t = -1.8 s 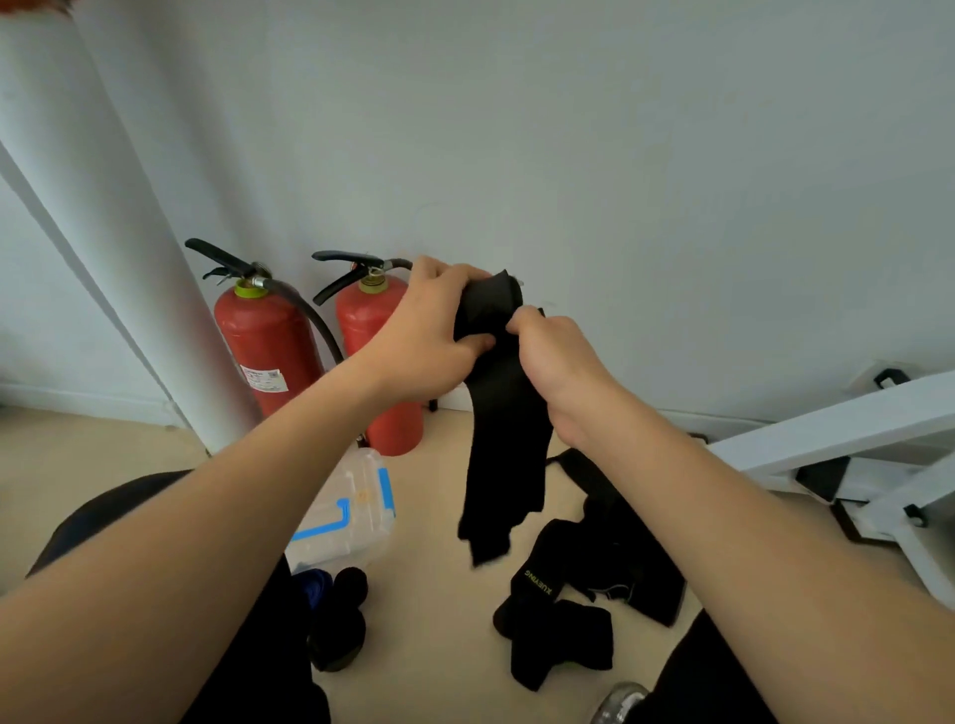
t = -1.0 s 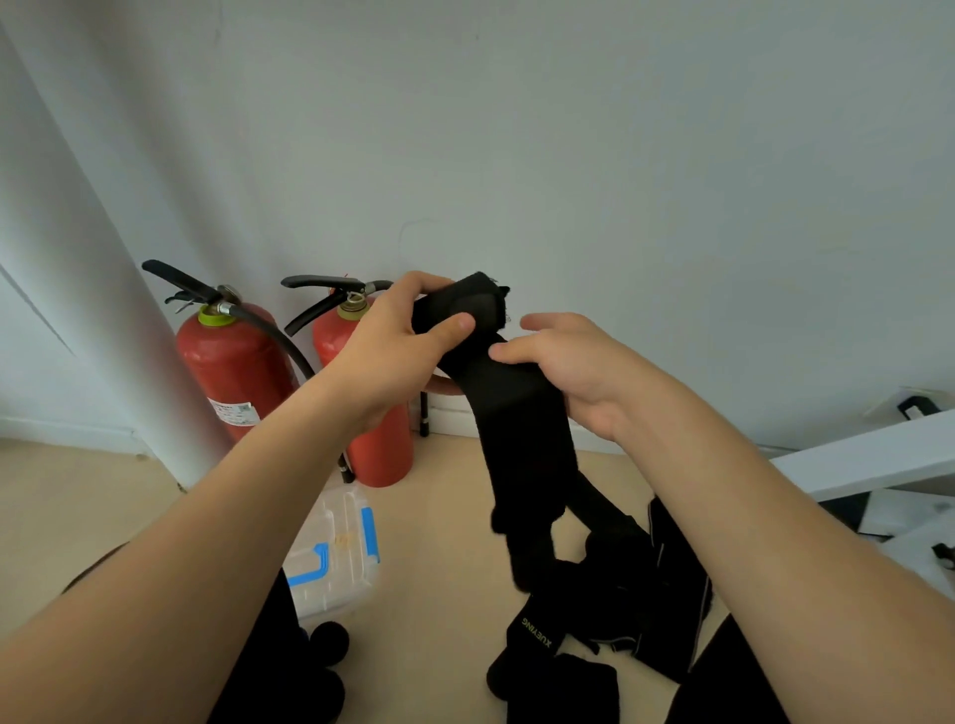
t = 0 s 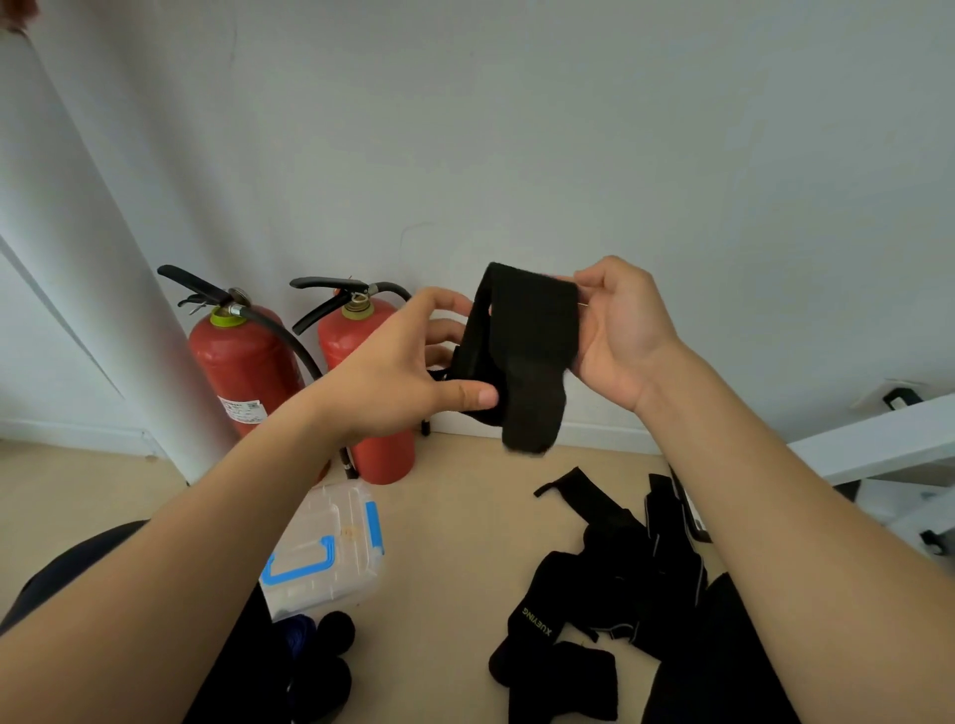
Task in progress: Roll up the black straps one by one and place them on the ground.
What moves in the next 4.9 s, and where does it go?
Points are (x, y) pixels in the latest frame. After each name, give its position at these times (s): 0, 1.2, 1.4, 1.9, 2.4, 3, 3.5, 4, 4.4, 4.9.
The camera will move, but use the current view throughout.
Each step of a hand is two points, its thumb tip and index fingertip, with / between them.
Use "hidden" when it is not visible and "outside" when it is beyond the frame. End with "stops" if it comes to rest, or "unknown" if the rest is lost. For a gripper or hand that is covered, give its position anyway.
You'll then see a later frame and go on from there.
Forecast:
black wrist strap with white logo: (515, 351) (465, 397) (453, 357) (448, 333) (482, 354) (463, 344) (478, 347) (476, 391) (457, 496) (389, 643)
left hand: (488, 400)/(477, 318) (488, 363)/(478, 326) (456, 318)/(443, 287) (435, 342)/(446, 304) (484, 348)/(471, 308) (450, 327)/(460, 306) (473, 328)/(475, 317) (484, 361)/(473, 325) (473, 464)/(473, 454) (397, 649)/(385, 601)
right hand: (575, 277)/(525, 284) (476, 292)/(489, 334) (490, 305)/(479, 318) (451, 374)/(466, 351) (488, 315)/(489, 325) (464, 322)/(462, 310) (483, 306)/(475, 309) (472, 342)/(452, 372) (474, 411)/(481, 440) (535, 643)/(535, 639)

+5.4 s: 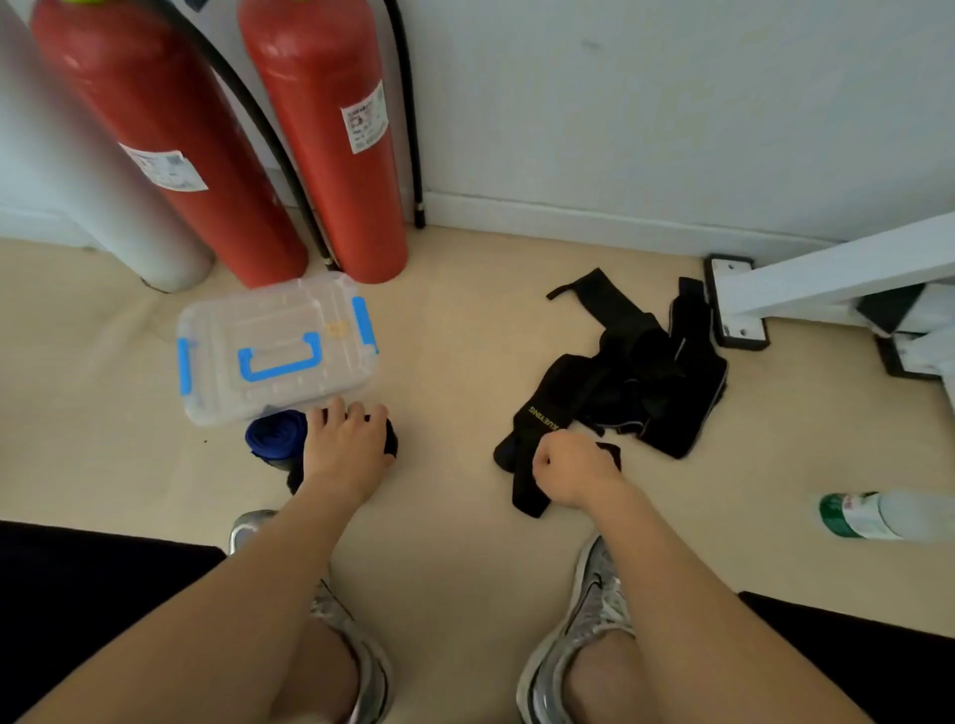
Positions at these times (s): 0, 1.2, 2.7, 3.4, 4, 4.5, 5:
black strap with yellow XUEYING logo: (549, 481) (451, 525) (469, 509) (511, 480) (501, 487) (488, 562) (457, 551)
black strap with yellow XUEYING logo: (555, 397) (555, 397) (555, 397) (555, 397) (555, 397) (555, 397) (543, 419)
left hand: (392, 448)/(371, 415) (483, 484)/(473, 486) (443, 456)/(451, 461) (491, 515)/(521, 472) (435, 510)/(433, 498) (477, 542)/(506, 524) (461, 463)/(462, 485)
right hand: (544, 462)/(548, 478) (490, 559)/(449, 497) (479, 568)/(483, 501) (518, 468)/(506, 460) (553, 429)/(535, 436) (521, 456)/(505, 467) (549, 467)/(567, 428)

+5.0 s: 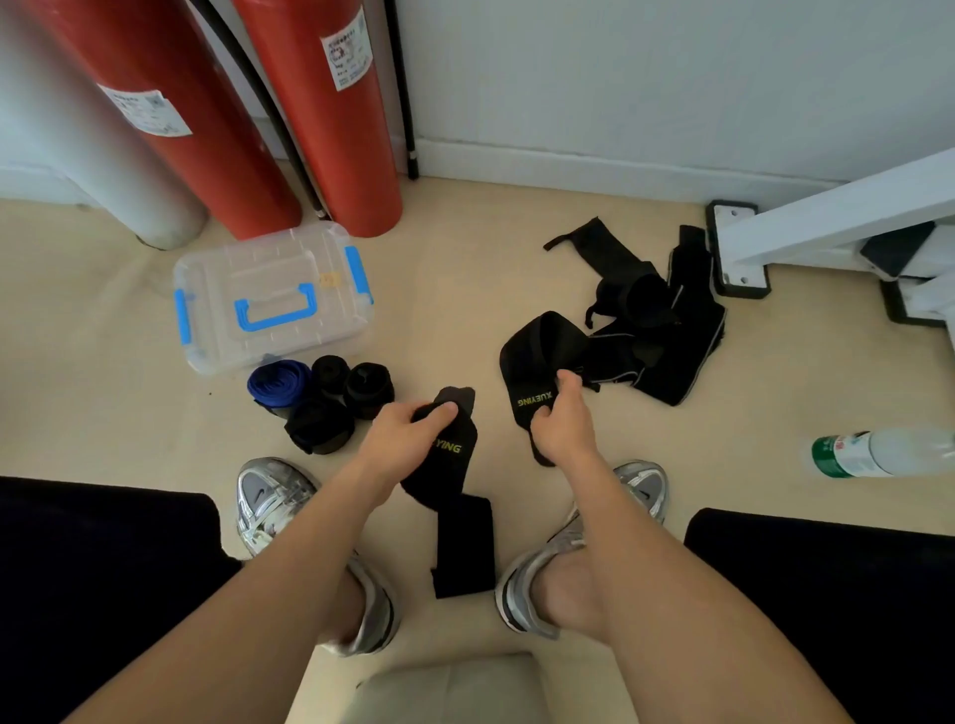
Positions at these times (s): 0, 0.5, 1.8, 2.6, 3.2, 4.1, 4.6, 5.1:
black strap with yellow XUEYING logo: (452, 490) (443, 511) (417, 500) (417, 512) (424, 450) (390, 404) (400, 454) (392, 478)
black strap with yellow XUEYING logo: (537, 366) (466, 390) (589, 379) (579, 367) (520, 495) (537, 495) (522, 463) (510, 492)
left hand: (454, 404)/(456, 427) (415, 404)/(437, 413) (374, 431)/(383, 435) (363, 466)/(374, 451) (435, 451)/(421, 376) (408, 314)/(426, 316) (443, 427)/(446, 420) (431, 457)/(445, 450)
right hand: (543, 412)/(561, 375) (473, 412)/(443, 378) (567, 272)/(566, 278) (553, 223)/(518, 200) (463, 427)/(506, 357) (584, 476)/(577, 451) (480, 447)/(516, 361) (477, 425)/(457, 428)

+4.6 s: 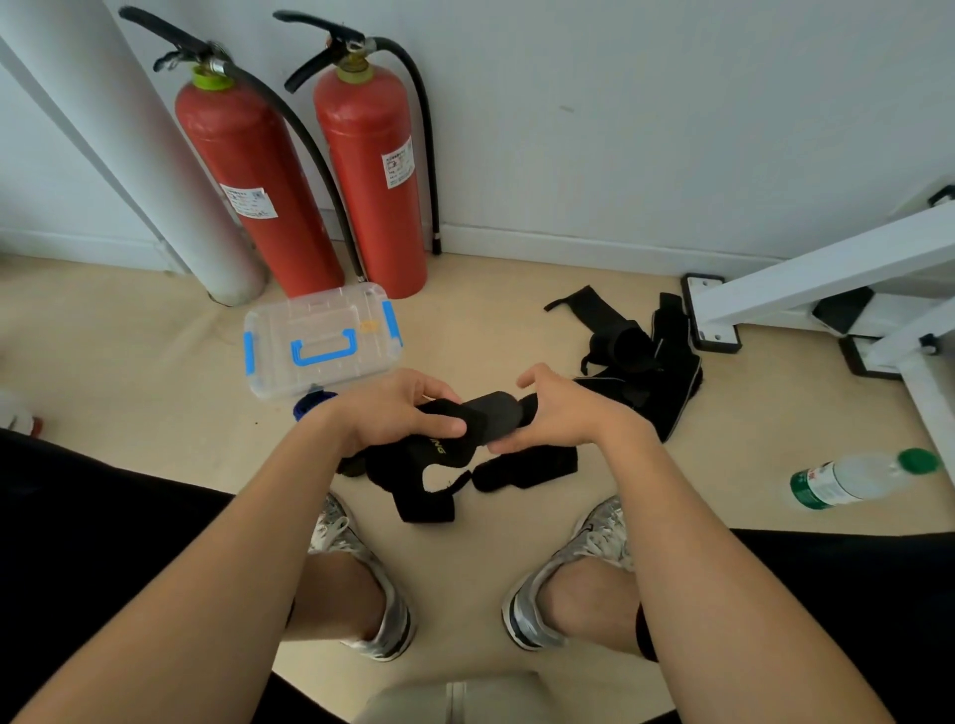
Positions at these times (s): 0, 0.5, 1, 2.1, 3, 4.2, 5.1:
black strap with yellow XUEYING logo: (425, 452) (420, 465) (424, 455) (416, 469) (478, 405) (499, 359) (470, 342)
black strap with yellow XUEYING logo: (525, 467) (515, 484) (508, 496) (514, 461) (505, 482) (455, 529) (455, 523)
left hand: (462, 425)/(465, 422) (452, 448)/(463, 444) (458, 437)/(470, 407) (473, 439)/(474, 441) (460, 360)/(480, 360) (458, 450)/(439, 479) (463, 271)/(474, 260)
right hand: (491, 447)/(520, 386) (488, 428)/(472, 432) (482, 419)/(470, 444) (463, 414)/(530, 409) (510, 461)/(484, 450) (526, 241)/(525, 247) (490, 255)/(484, 247)

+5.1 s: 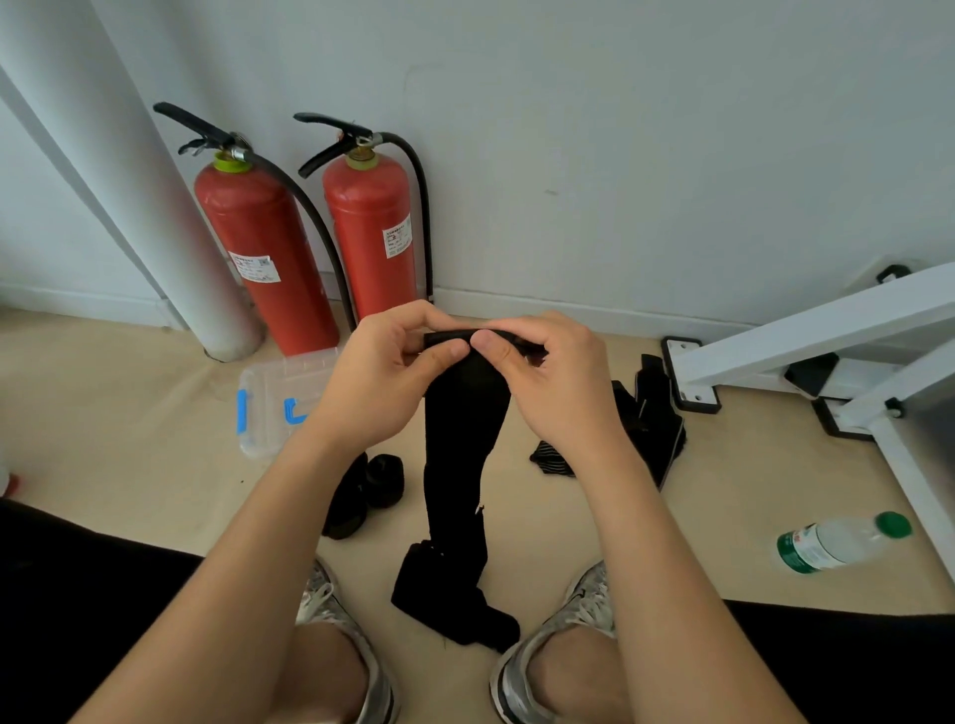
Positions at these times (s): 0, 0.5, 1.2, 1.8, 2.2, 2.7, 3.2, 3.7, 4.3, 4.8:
black strap with yellow XUEYING logo: (464, 411) (460, 411) (466, 408) (466, 399) (472, 395) (473, 383) (468, 386) (469, 386) (475, 362) (478, 371)
black strap with yellow XUEYING logo: (448, 594) (451, 591) (453, 590) (449, 590) (445, 589) (438, 578) (443, 573) (452, 567) (466, 543) (465, 541)
left hand: (458, 345)/(469, 335) (459, 347)/(471, 337) (464, 365)/(472, 335) (467, 346)/(482, 349) (475, 365)/(479, 340) (469, 347)/(480, 328) (475, 374)/(482, 339) (482, 373)/(505, 335) (476, 350)/(477, 322) (479, 357)/(486, 335)
right hand: (483, 331)/(478, 324) (486, 354)/(480, 332) (483, 364)/(478, 332) (484, 362)/(486, 343) (487, 351)/(487, 337) (495, 351)/(491, 326) (495, 356)/(489, 346) (495, 341)/(486, 352) (493, 334)/(479, 336) (510, 307)/(487, 337)

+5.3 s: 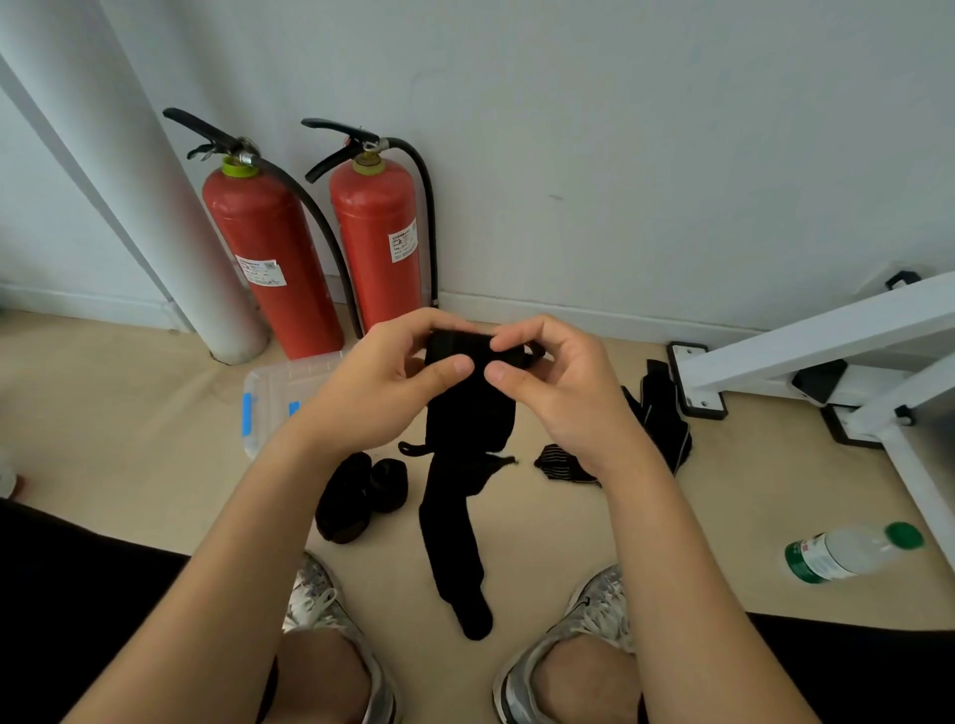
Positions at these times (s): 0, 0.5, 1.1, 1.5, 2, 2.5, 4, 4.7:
black strap with yellow XUEYING logo: (475, 370) (480, 358) (480, 363) (495, 352) (488, 334) (479, 332) (489, 348) (488, 347)
black strap with yellow XUEYING logo: (452, 534) (445, 507) (444, 499) (473, 479) (483, 464) (461, 468) (485, 452) (471, 455)
left hand: (464, 356)/(479, 336) (477, 377)/(489, 330) (471, 338)/(482, 332) (488, 351)/(493, 341) (483, 336)/(485, 324) (481, 328)/(480, 322) (494, 369)/(494, 338) (487, 351)/(482, 344)
right hand: (490, 362)/(492, 339) (489, 343)/(476, 331) (514, 315)/(477, 318) (488, 364)/(502, 327) (488, 366)/(483, 343) (475, 350)/(507, 335) (507, 356)/(508, 328) (486, 366)/(491, 324)

